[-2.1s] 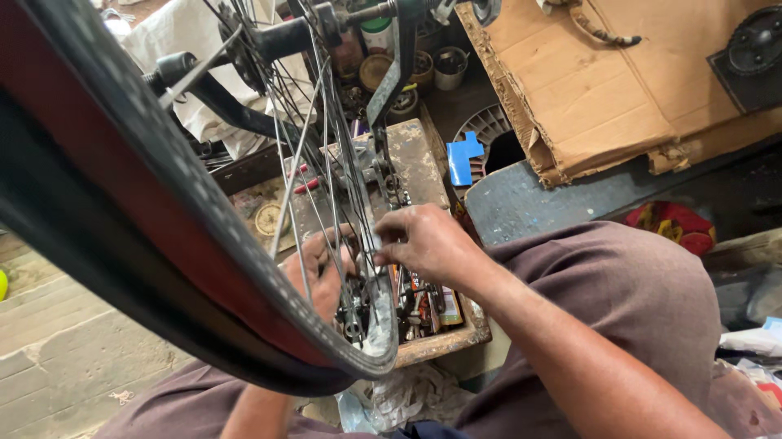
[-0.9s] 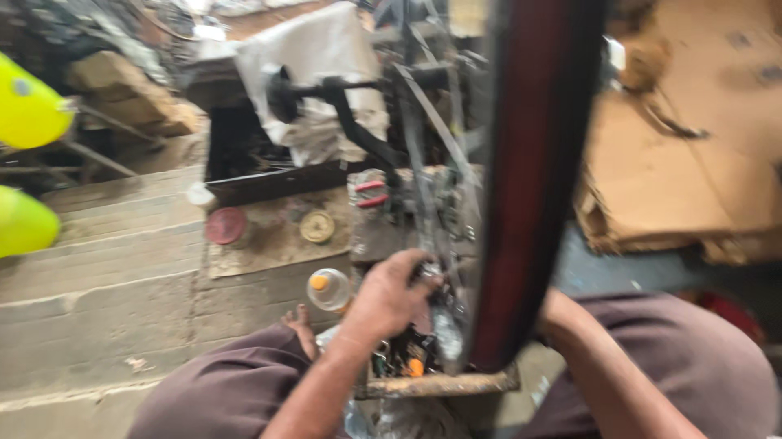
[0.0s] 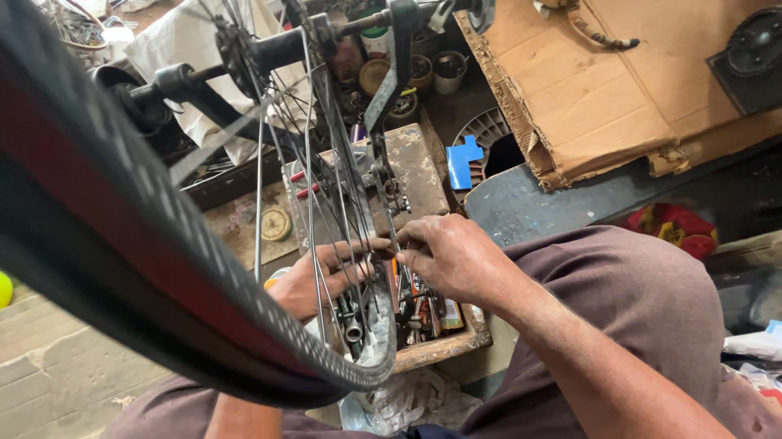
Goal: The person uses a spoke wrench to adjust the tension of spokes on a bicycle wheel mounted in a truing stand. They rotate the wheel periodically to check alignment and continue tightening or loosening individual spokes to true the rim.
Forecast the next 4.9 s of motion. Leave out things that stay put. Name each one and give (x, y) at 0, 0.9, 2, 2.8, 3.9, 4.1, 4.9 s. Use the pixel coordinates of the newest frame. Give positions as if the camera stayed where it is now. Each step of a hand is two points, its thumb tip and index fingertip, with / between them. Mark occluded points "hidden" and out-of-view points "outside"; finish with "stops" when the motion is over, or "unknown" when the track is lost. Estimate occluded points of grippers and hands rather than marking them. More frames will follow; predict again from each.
black spoked bicycle wheel with red rim tape: (238, 183) (239, 179) (302, 179) (429, 77) (418, 73) (418, 72) (410, 73)
small metal spoke wrench: hidden (377, 276) hidden (376, 261) (390, 254) (392, 253) (395, 246)
left hand: (369, 270)/(383, 251) (355, 251)/(344, 237) (352, 278)/(349, 266) (382, 268)/(401, 244) (393, 229)/(379, 242) (392, 248)/(392, 236) (389, 223)/(380, 245)
right hand: (402, 258)/(402, 243) (393, 276)/(385, 263) (382, 263)/(376, 244) (400, 249)/(399, 226) (419, 237)/(421, 229) (418, 240)/(411, 219) (404, 243)/(391, 212)

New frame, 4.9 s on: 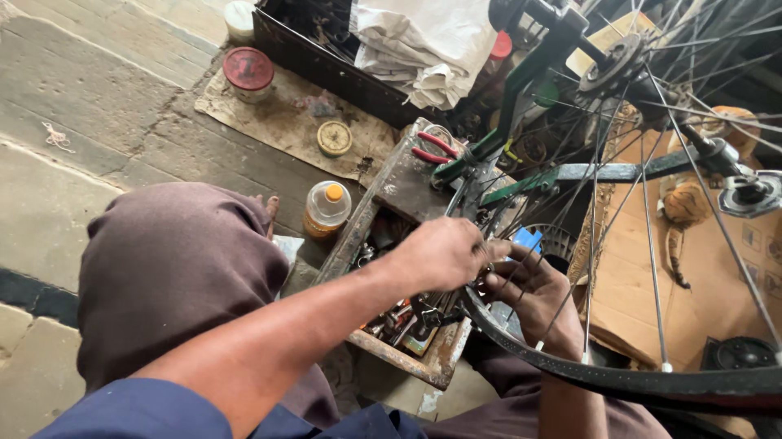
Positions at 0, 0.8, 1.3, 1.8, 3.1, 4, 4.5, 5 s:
small metal spoke wrench: (484, 272) (482, 271) (481, 270) (495, 248) (486, 276) (491, 272) (491, 265) (492, 260)
left hand: (505, 255)/(465, 258) (502, 255)/(495, 232) (506, 258)/(486, 246) (513, 263)/(509, 229) (502, 294)/(509, 267) (517, 257)/(515, 238) (502, 244)/(498, 238) (504, 299)/(488, 272)
right hand: (491, 276)/(494, 244) (494, 271)/(495, 248) (486, 276)/(488, 259) (495, 278)/(498, 265) (505, 286)/(503, 278) (488, 265)/(489, 247) (486, 277)/(488, 265) (511, 309)/(508, 289)

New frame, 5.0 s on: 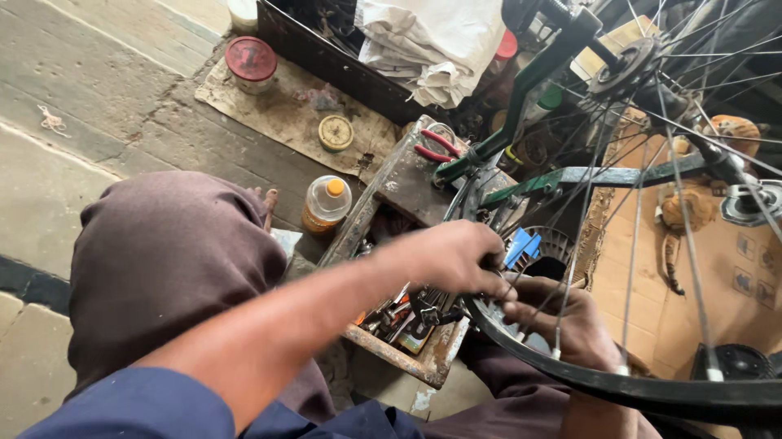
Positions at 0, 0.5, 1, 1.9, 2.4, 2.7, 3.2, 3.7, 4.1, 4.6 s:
small metal spoke wrench: (493, 259) (494, 254) (484, 267) hidden hidden hidden (543, 323) (484, 279) hidden hidden
left hand: (504, 298)/(489, 272) (505, 233)/(500, 220) (503, 234)/(478, 239) (503, 292)/(483, 276) (495, 271)/(491, 259) (495, 293)/(473, 264) (529, 308)/(570, 311) (505, 263)/(488, 254) (514, 243)/(502, 213) (511, 242)/(483, 240)
right hand: (510, 309)/(507, 289) (512, 272)/(509, 259) (490, 296)/(485, 265) (555, 263)/(537, 229) (549, 262)/(536, 229) (556, 263)/(538, 230) (644, 268)/(592, 248) (490, 295)/(489, 278) (522, 266)/(523, 250) (487, 275)/(487, 257)

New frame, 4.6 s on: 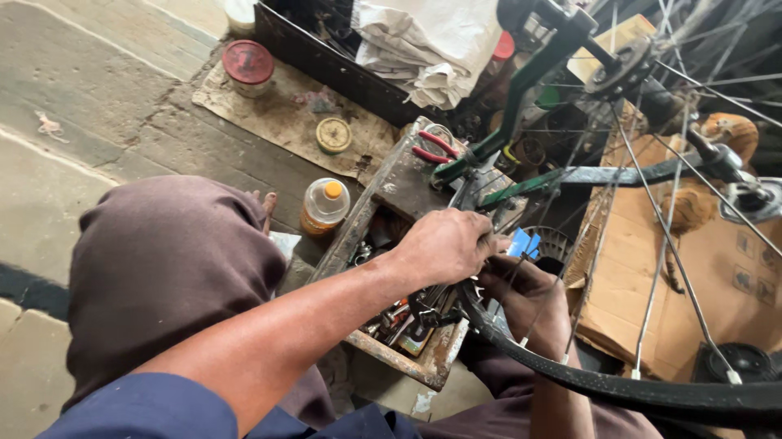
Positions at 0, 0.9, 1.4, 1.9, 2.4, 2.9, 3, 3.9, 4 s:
black spoked bicycle wheel with red rim tape: (641, 189) (642, 191) (612, 166) (626, 202) (607, 198) (616, 199) (610, 199) (455, 98) (457, 98)
left hand: (509, 243)/(482, 241) (513, 244)/(501, 230) (509, 247)/(483, 236) (492, 252)/(464, 215) (495, 253)/(477, 228) (468, 247)/(455, 235) (472, 249)/(460, 237) (447, 237)/(446, 237) (452, 236)/(445, 230)
right hand: (485, 276)/(485, 258) (499, 258)/(500, 245) (473, 266)/(476, 254) (467, 271)/(466, 254) (455, 263)/(450, 254) (466, 259)/(467, 250) (456, 265)/(455, 259) (459, 275)/(464, 256) (457, 275)/(461, 256)

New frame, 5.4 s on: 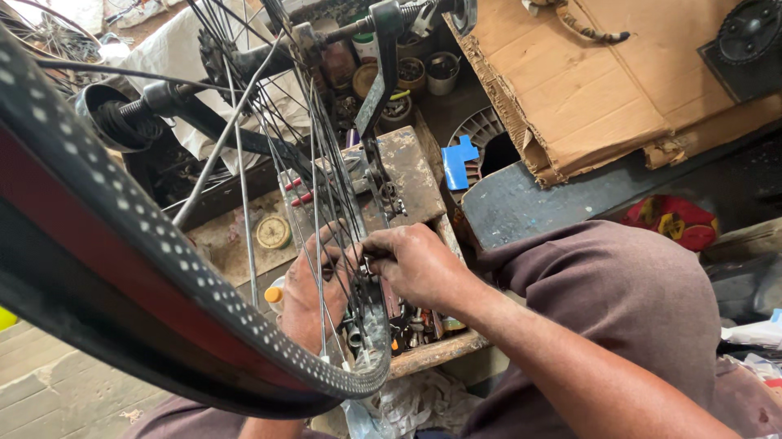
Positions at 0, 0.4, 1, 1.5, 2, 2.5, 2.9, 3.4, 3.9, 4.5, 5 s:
black spoked bicycle wheel with red rim tape: (220, 195) (220, 201) (221, 196) (377, 132) (380, 129) (391, 125) (396, 116) (402, 112) (401, 114) (407, 110) (411, 113)
left hand: (356, 254)/(337, 226) (358, 254)/(335, 228) (353, 247)/(354, 243) (360, 246)/(353, 239) (368, 251)/(364, 236) (378, 282)/(377, 259) (364, 242)/(357, 244) (364, 246)/(366, 227) (382, 266)/(384, 252) (370, 243)/(349, 232) (370, 244)/(360, 237)
right hand: (373, 265)/(361, 248) (373, 271)/(357, 252) (370, 271)/(366, 255) (399, 268)/(386, 249) (405, 257)/(391, 247) (418, 262)/(406, 242) (383, 258)/(375, 227) (386, 262)/(379, 245) (403, 243)/(402, 234) (395, 267)/(382, 238) (377, 253)/(380, 245)

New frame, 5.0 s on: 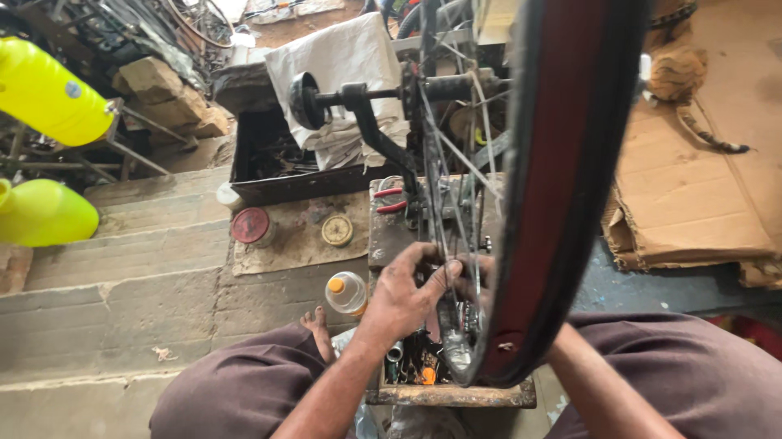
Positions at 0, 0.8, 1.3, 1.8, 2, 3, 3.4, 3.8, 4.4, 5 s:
black spoked bicycle wheel with red rim tape: (525, 165) (485, 148) (450, 133) (442, 136) (422, 130) (337, 177) (333, 182) (339, 177) (341, 179) (450, 183)
left hand: (455, 269)/(441, 261) (454, 269)/(429, 244) (435, 292)/(450, 263) (422, 268)/(431, 266) (431, 284)/(432, 267) (427, 279)/(415, 285) (428, 263)/(427, 253) (418, 272)/(413, 265) (426, 268)/(423, 249) (447, 305)/(446, 280)
right hand: (449, 280)/(451, 274) (467, 287)/(457, 266) (444, 294)/(446, 275) (447, 301)/(454, 275) (447, 283)/(441, 265) (448, 298)/(440, 277) (441, 284)/(433, 267) (438, 292)/(434, 276) (444, 281)/(440, 258) (480, 296)/(480, 286)

